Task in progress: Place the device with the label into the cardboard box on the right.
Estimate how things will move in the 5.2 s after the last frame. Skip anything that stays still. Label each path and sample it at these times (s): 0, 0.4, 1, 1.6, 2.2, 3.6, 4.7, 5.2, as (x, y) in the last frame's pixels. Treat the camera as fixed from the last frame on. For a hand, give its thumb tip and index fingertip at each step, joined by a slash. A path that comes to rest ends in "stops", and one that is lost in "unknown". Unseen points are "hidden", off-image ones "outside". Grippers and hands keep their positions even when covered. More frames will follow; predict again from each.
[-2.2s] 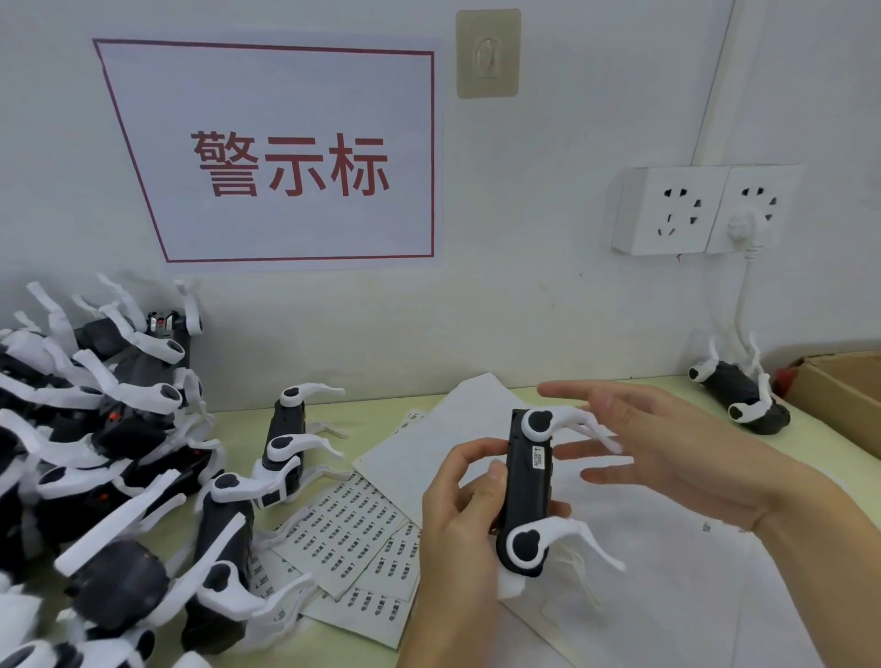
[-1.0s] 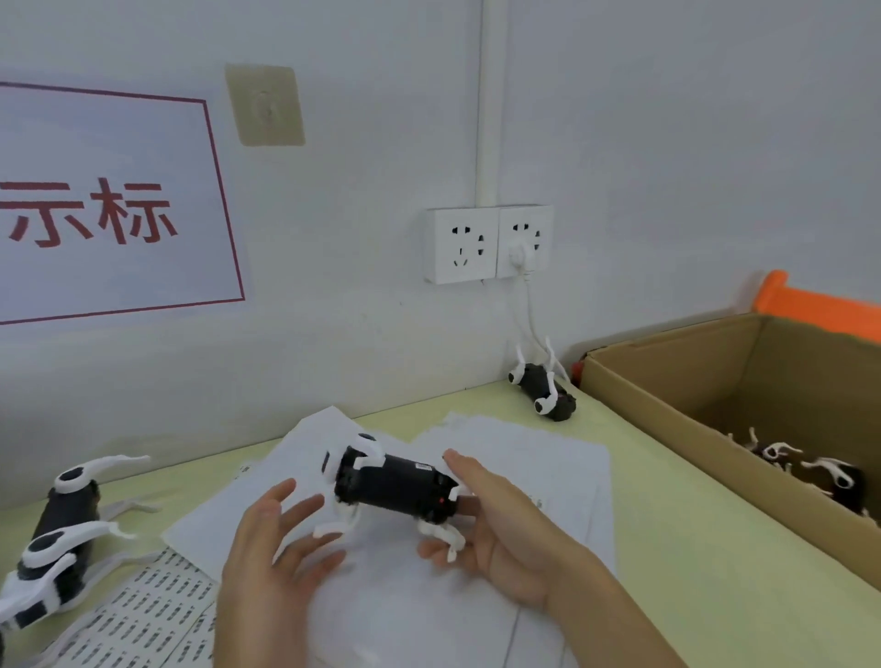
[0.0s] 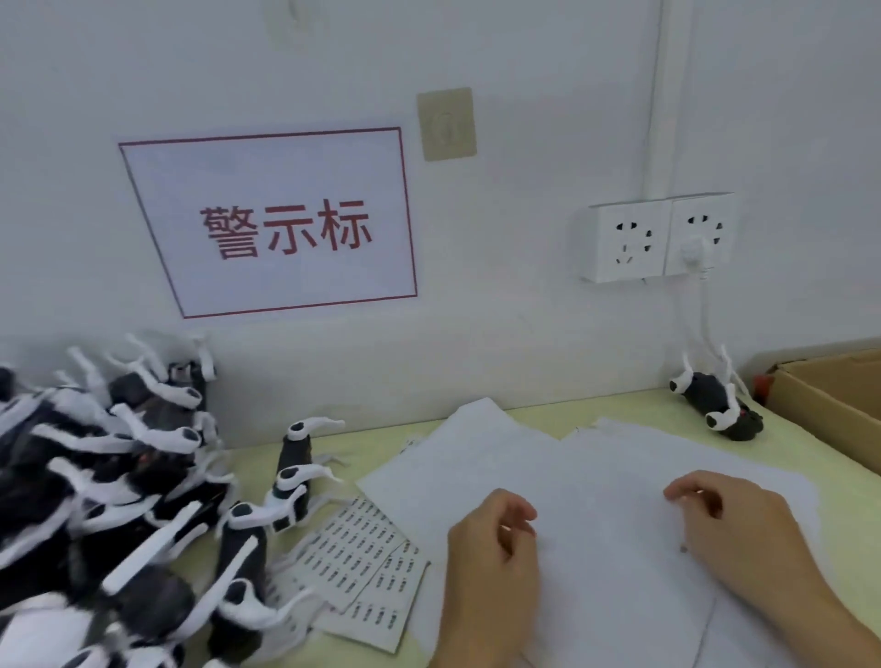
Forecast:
black and white robot dog toy: (292, 471) (292, 471) (292, 471) (337, 433) (535, 536) (533, 587) (533, 576) (532, 576)
left hand: (507, 532)/(538, 528) (599, 544)/(611, 525) (339, 421)/(312, 375) (340, 410)/(345, 409) (496, 502)/(514, 470) (505, 543)/(523, 528) (515, 550)/(529, 511) (507, 551)/(529, 514)
right hand: (696, 502)/(663, 503) (687, 505)/(655, 503) (684, 507)/(652, 510) (686, 506)/(656, 511) (691, 507)/(657, 513) (586, 579)/(540, 568) (593, 574)/(542, 549) (593, 573)/(547, 552)

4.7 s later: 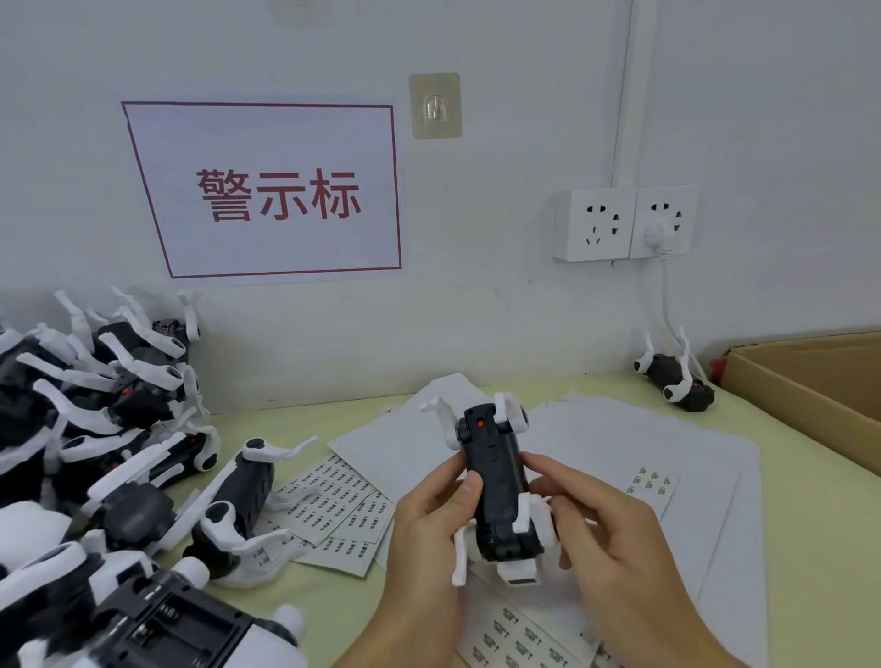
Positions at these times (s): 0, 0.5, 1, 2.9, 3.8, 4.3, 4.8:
black and white robot dog toy: (497, 482) (497, 484) (487, 487) (508, 459) stops
left hand: (483, 476)/(498, 450) (477, 483)/(498, 452) (498, 478)/(500, 462) (502, 530)/(505, 477) (495, 476)/(499, 452) (496, 480)/(500, 450) (487, 472)/(497, 449)
right hand: (554, 500)/(507, 464) (555, 499)/(511, 465) (543, 512)/(496, 471) (579, 512)/(539, 448) (527, 504)/(522, 460) (525, 501)/(522, 456) (526, 507)/(513, 474)

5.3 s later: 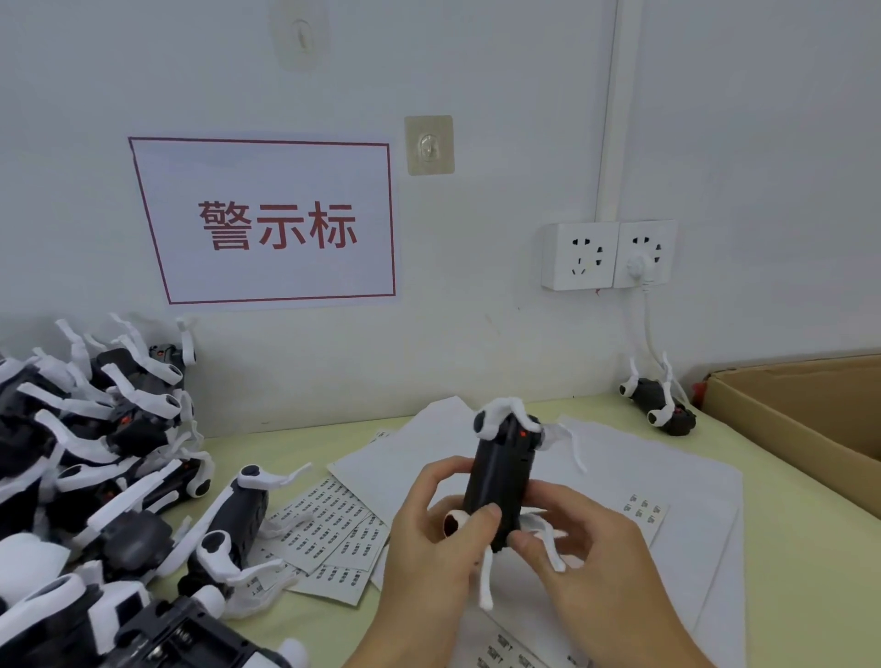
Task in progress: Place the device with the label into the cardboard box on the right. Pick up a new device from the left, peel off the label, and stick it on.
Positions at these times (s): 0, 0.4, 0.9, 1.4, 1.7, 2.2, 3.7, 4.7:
black and white robot dog toy: (500, 478) (453, 465) (407, 469) (417, 493) stops
white sheet of printed labels: (639, 519) (639, 519) (639, 519) (639, 519) (632, 519) (602, 524) (587, 516) (580, 515)
left hand: (498, 515)/(488, 465) (455, 491)/(462, 444) (404, 536)/(404, 474) (534, 558)/(554, 535) (612, 531)/(600, 484) (567, 502)/(560, 483) (569, 507)/(580, 519) (561, 493)/(577, 506)
right hand: (506, 541)/(493, 500) (589, 503)/(590, 469) (613, 501)/(636, 488) (615, 496)/(630, 465) (617, 487)/(628, 439) (601, 527)/(583, 501) (585, 511)/(574, 481) (571, 509)/(562, 519)

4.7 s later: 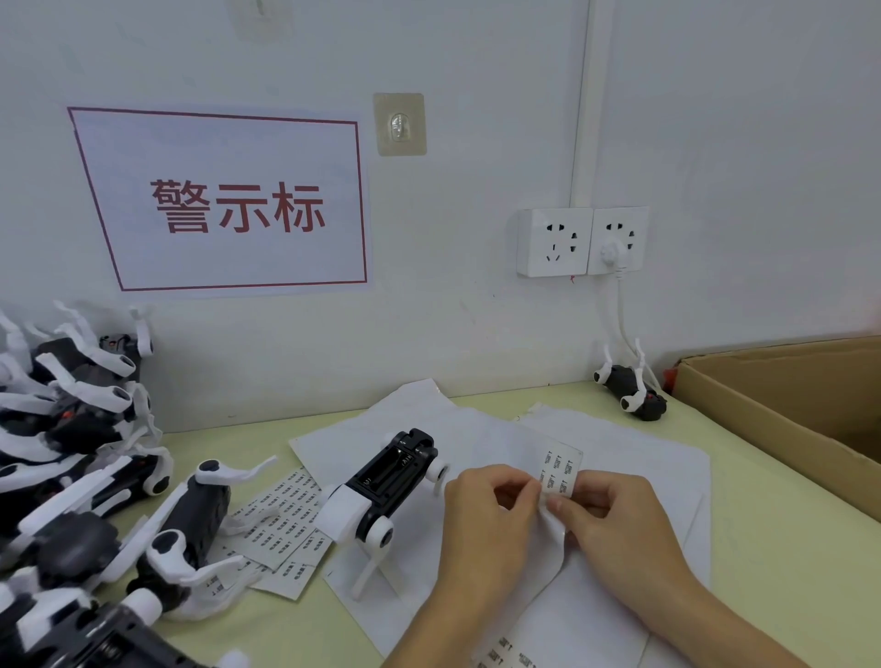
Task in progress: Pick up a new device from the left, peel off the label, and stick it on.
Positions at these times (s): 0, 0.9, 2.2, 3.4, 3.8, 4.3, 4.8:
white sheet of printed labels: (552, 501) (557, 493) (555, 493) (579, 492) hidden hidden hidden
left hand: (534, 480)/(549, 492) (555, 480)/(558, 487) (532, 481)/(543, 496) (523, 453)/(521, 468) (544, 462)/(522, 466) (550, 469)/(517, 459) (525, 468)/(524, 464)
right hand: (544, 495)/(534, 506) (557, 479)/(542, 493) (540, 495)/(571, 542) (568, 474)/(599, 436) (549, 478)/(528, 506) (548, 485)/(558, 494) (561, 471)/(557, 475)

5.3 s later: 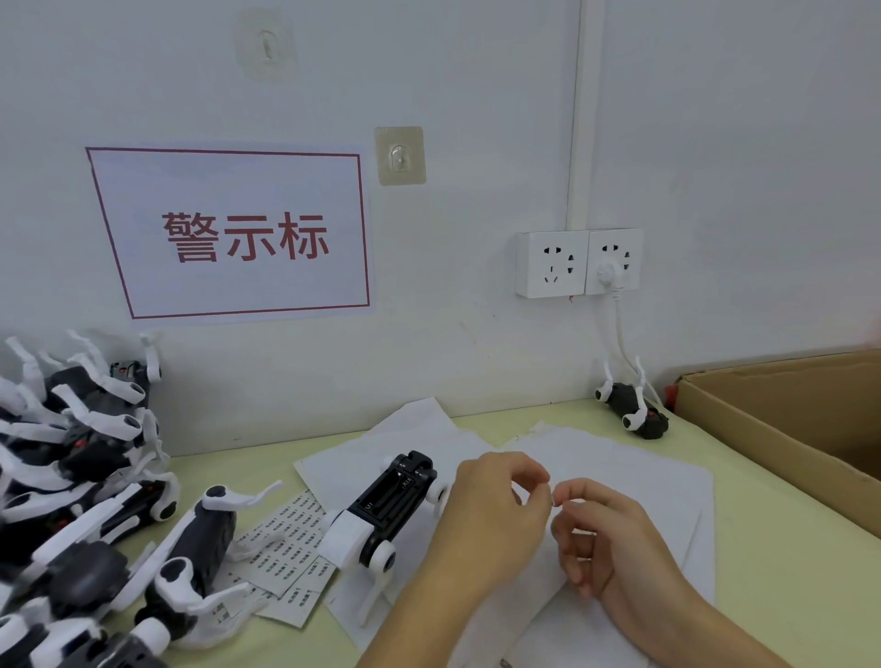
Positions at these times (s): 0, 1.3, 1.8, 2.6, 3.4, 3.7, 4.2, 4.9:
black and white robot dog toy: (384, 505) (384, 505) (384, 505) (410, 483) (420, 410) (501, 484) (527, 520) (537, 533)
small white label sticker: (553, 497) (547, 474) (559, 484) (550, 482) (550, 481) (586, 457) (568, 471) (562, 512)
left hand: (545, 481)/(560, 483) (517, 527)/(562, 475) (522, 529)/(566, 478) (406, 507)/(383, 463) (439, 397)/(423, 349) (529, 461)/(505, 409) (552, 530)/(548, 452) (564, 531)/(565, 460)
right hand: (558, 512)/(546, 509) (555, 496)/(536, 490) (556, 488)/(547, 492) (554, 497)/(545, 496) (557, 509)/(542, 496) (592, 486)/(580, 475) (570, 476)/(569, 484) (580, 514)/(578, 527)

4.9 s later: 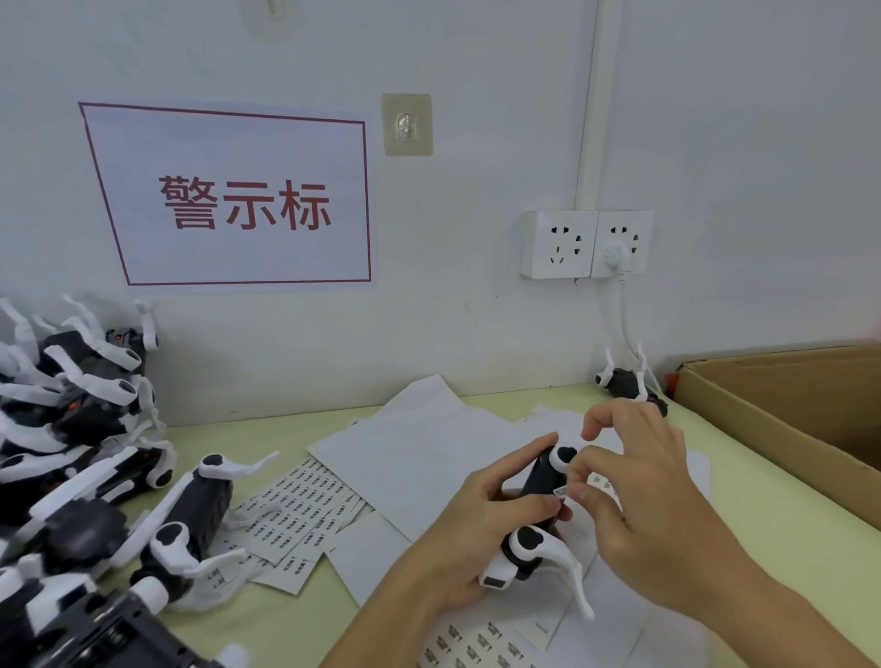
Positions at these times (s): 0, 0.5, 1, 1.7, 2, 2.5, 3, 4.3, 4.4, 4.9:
black and white robot dog toy: (535, 510) (537, 513) (537, 512) (537, 512) (538, 513) (537, 512) (538, 512) (520, 502) (519, 501) (507, 495)
small white label sticker: (560, 490) (560, 489) (561, 491) (562, 488) hidden hidden hidden (539, 471) (535, 470) (520, 460)
left hand: (562, 509)/(566, 439) (564, 509)/(569, 439) (564, 503)/(568, 438) (569, 500)/(570, 438) (567, 496)/(574, 441) (563, 498)/(576, 442) (564, 497)/(576, 442) (537, 483)/(550, 434) (531, 473)/(548, 433) (508, 457)/(528, 428)
right hand: (578, 493)/(576, 505) (583, 471)/(585, 484) (587, 478)/(584, 481) (587, 472)/(591, 483) (584, 475)/(590, 483) (586, 468)/(589, 483) (584, 480)/(588, 487) (573, 486)/(550, 461) (573, 497)/(531, 458) (572, 512)/(509, 460)

